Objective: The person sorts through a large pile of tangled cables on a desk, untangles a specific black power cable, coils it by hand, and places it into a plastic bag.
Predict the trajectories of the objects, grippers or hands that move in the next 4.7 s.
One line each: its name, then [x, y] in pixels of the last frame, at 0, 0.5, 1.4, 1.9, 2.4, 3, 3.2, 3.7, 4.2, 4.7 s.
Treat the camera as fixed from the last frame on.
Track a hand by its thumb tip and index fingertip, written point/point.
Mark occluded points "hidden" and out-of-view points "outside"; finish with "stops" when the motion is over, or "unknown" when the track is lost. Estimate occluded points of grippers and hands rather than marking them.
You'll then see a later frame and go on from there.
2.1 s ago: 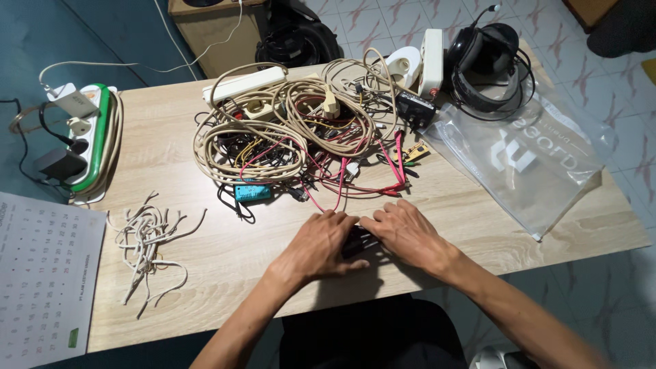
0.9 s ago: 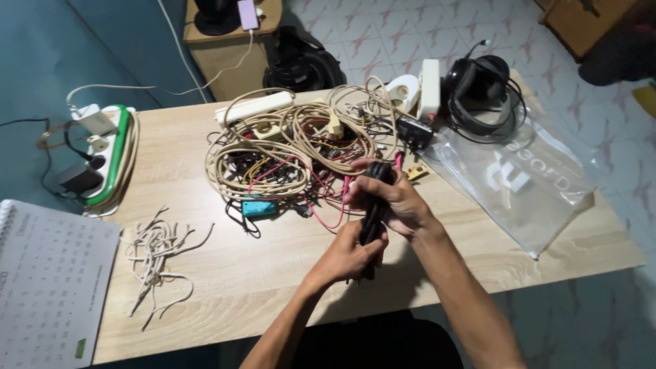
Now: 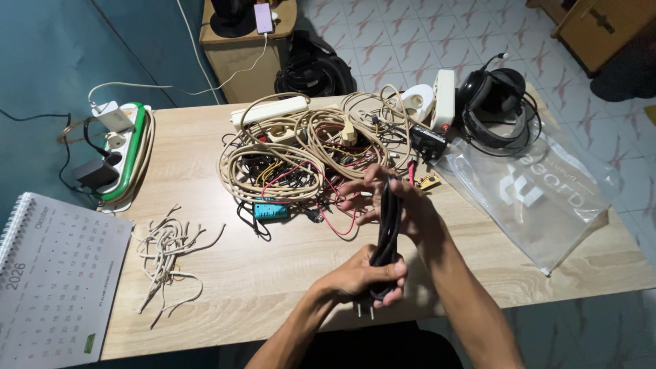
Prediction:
black power cable: [386, 241] [383, 246] [384, 239] [389, 233] [369, 229] [333, 233] [326, 229] [296, 229] [308, 226] [310, 204]
left hand: [404, 270]/[397, 285] [387, 278]/[408, 274] [393, 267]/[401, 268] [400, 268]/[412, 255] [384, 266]/[389, 259] [356, 265]/[365, 262] [344, 263]/[352, 258] [316, 270]/[323, 256] [327, 275]/[326, 252] [150, 251]/[153, 253]
right hand: [393, 180]/[375, 191] [379, 161]/[389, 189] [365, 168]/[386, 184] [375, 154]/[393, 174] [355, 154]/[368, 176] [315, 156]/[327, 180] [316, 160]/[278, 180] [297, 271]/[283, 268] [289, 264]/[288, 263] [295, 225]/[294, 226]

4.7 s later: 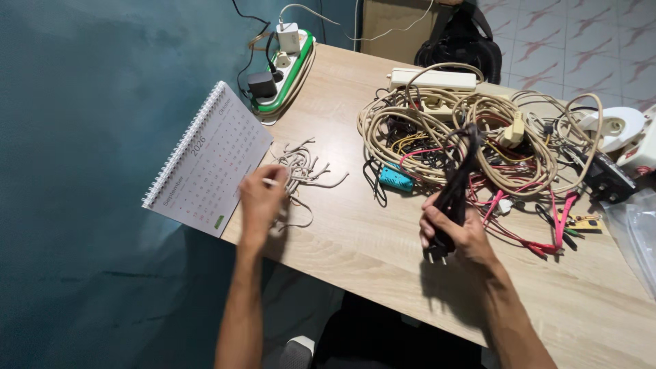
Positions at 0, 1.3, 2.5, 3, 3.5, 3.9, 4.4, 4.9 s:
black power cable: [454, 197] [393, 190] [410, 211] [429, 195] [457, 193] [466, 190] [477, 198] [440, 255]
short white string tie: [279, 186] [243, 134] [412, 174] [421, 194] [435, 198] [445, 196] [443, 206] [446, 254]
left hand: [284, 174]/[284, 177] [243, 97]/[249, 90] [422, 148]/[428, 134] [443, 192]/[452, 178] [436, 222]/[432, 194] [420, 209]/[411, 228] [395, 201]/[383, 221] [443, 188]/[413, 198]
right hand: [429, 211]/[425, 211] [370, 201]/[378, 218] [402, 233]/[453, 165] [415, 214]/[427, 200] [441, 201]/[435, 209] [442, 202]/[445, 215] [454, 217]/[462, 226] [451, 281]/[467, 280]

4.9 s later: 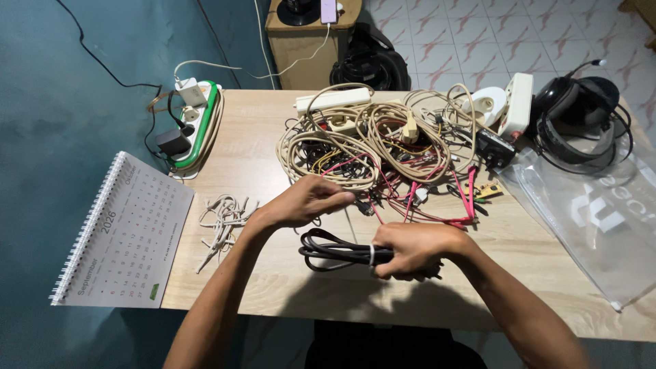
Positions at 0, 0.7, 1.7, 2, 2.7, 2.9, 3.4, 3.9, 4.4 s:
black power cable: [367, 254] [392, 207] [408, 205] [385, 273] [412, 222] [400, 254] [398, 221] [394, 217] [393, 224]
short white string tie: [370, 252] [392, 210] [401, 206] [388, 273] [410, 221] [400, 253] [399, 220] [393, 218] [393, 226]
left hand: [348, 194]/[329, 210] [364, 217]/[365, 235] [305, 194]/[306, 210] [345, 162]/[342, 184] [352, 194]/[356, 210] [363, 195]/[384, 201] [396, 234]/[387, 236] [375, 225]/[384, 233] [370, 223]/[384, 222]
right hand: [381, 274]/[395, 270] [383, 229]/[396, 239] [398, 224]/[407, 233] [400, 294]/[418, 293] [403, 245]/[413, 251] [410, 279]/[420, 281] [404, 237]/[412, 238] [388, 228]/[397, 229] [402, 237]/[399, 195]

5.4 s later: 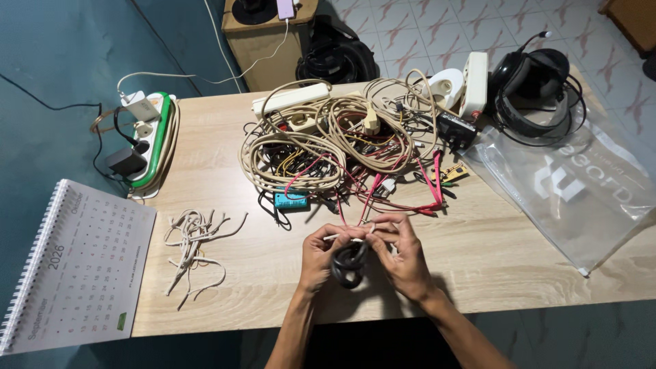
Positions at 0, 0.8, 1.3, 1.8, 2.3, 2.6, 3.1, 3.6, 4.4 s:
black power cable: [351, 261] [366, 273] [360, 278] [363, 269] [366, 266] [367, 266] [370, 263] [374, 265] [368, 247]
short white string tie: [355, 238] [363, 260] [366, 264] [367, 263] [368, 259] [369, 262] [370, 259] [374, 261] [368, 247]
left hand: [343, 234]/[348, 237] [357, 253]/[361, 242] [359, 264]/[363, 258] [365, 256]/[367, 252] [365, 251]/[367, 246] [365, 253]/[367, 249] [368, 253]/[370, 240] [367, 248]/[372, 244] [351, 233]/[357, 236]
right hand: [369, 237]/[375, 219] [374, 244]/[370, 239] [373, 259]/[372, 248] [377, 254]/[372, 245] [374, 263]/[373, 245] [380, 256]/[376, 247] [377, 260]/[381, 248] [380, 258]/[376, 248] [384, 255]/[385, 250]

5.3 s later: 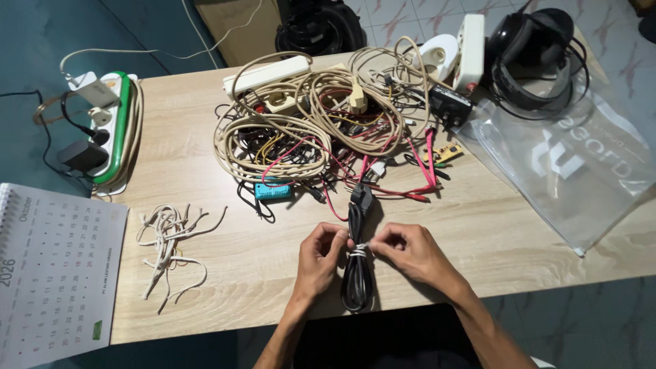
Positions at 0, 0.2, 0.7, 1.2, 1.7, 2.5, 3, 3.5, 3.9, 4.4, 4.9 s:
black power cable: [358, 250] [356, 249] [351, 225] [457, 194] [616, 191] outside outside outside outside outside [598, 213]
short white string tie: [358, 250] [356, 249] [359, 228] [457, 194] [616, 191] outside outside outside outside outside [598, 212]
clear plastic zip bag with white lettering: [564, 161] [564, 161] [564, 161] [564, 161] [564, 161] [557, 162] [569, 211] [571, 207] [594, 164] [607, 206] [532, 207]
left hand: [343, 232]/[346, 235] [342, 234]/[343, 225] [359, 213]/[357, 198] [431, 174]/[428, 171] [560, 177]/[555, 177] [506, 157]/[526, 147] [532, 183]/[563, 173] [542, 165]/[608, 152] [567, 245]/[641, 219] [619, 246]/outside outside
right hand: [373, 245]/[376, 246] [361, 244]/[368, 239] [362, 263]/[371, 214] [520, 221]/[498, 194] outside outside outside outside outside outside outside

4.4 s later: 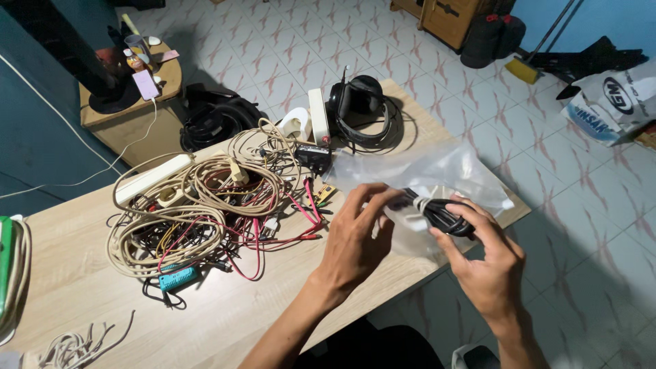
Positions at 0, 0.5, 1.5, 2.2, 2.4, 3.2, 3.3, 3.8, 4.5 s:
black power cable: [424, 206] [402, 203] [309, 224] [291, 229] [283, 234] [262, 234] [252, 233] [242, 245] [251, 246]
short white string tie: [421, 205] [402, 202] [309, 223] [293, 227] [287, 232] [264, 234] [255, 233] [256, 237] [258, 244]
clear plastic zip bag with white lettering: [425, 195] [393, 213] [339, 265] [342, 277] [335, 279] [315, 262] [308, 262] [312, 282] [312, 286]
left hand: [389, 222]/[401, 192] [434, 290]/[450, 265] [291, 286]/[259, 249] [229, 264]/[183, 252] [213, 247]/[211, 233] [238, 258]/[213, 234] [228, 259]/[202, 235] [222, 269]/[195, 253] [222, 280]/[190, 249]
right hand: [439, 231]/[455, 205] [447, 211]/[455, 190] [344, 213]/[342, 204] [332, 217]/[328, 209] [331, 220]/[324, 213] [353, 189]/[321, 198] [380, 183]/[331, 202] [359, 235]/[358, 233] [293, 256]/[277, 224]

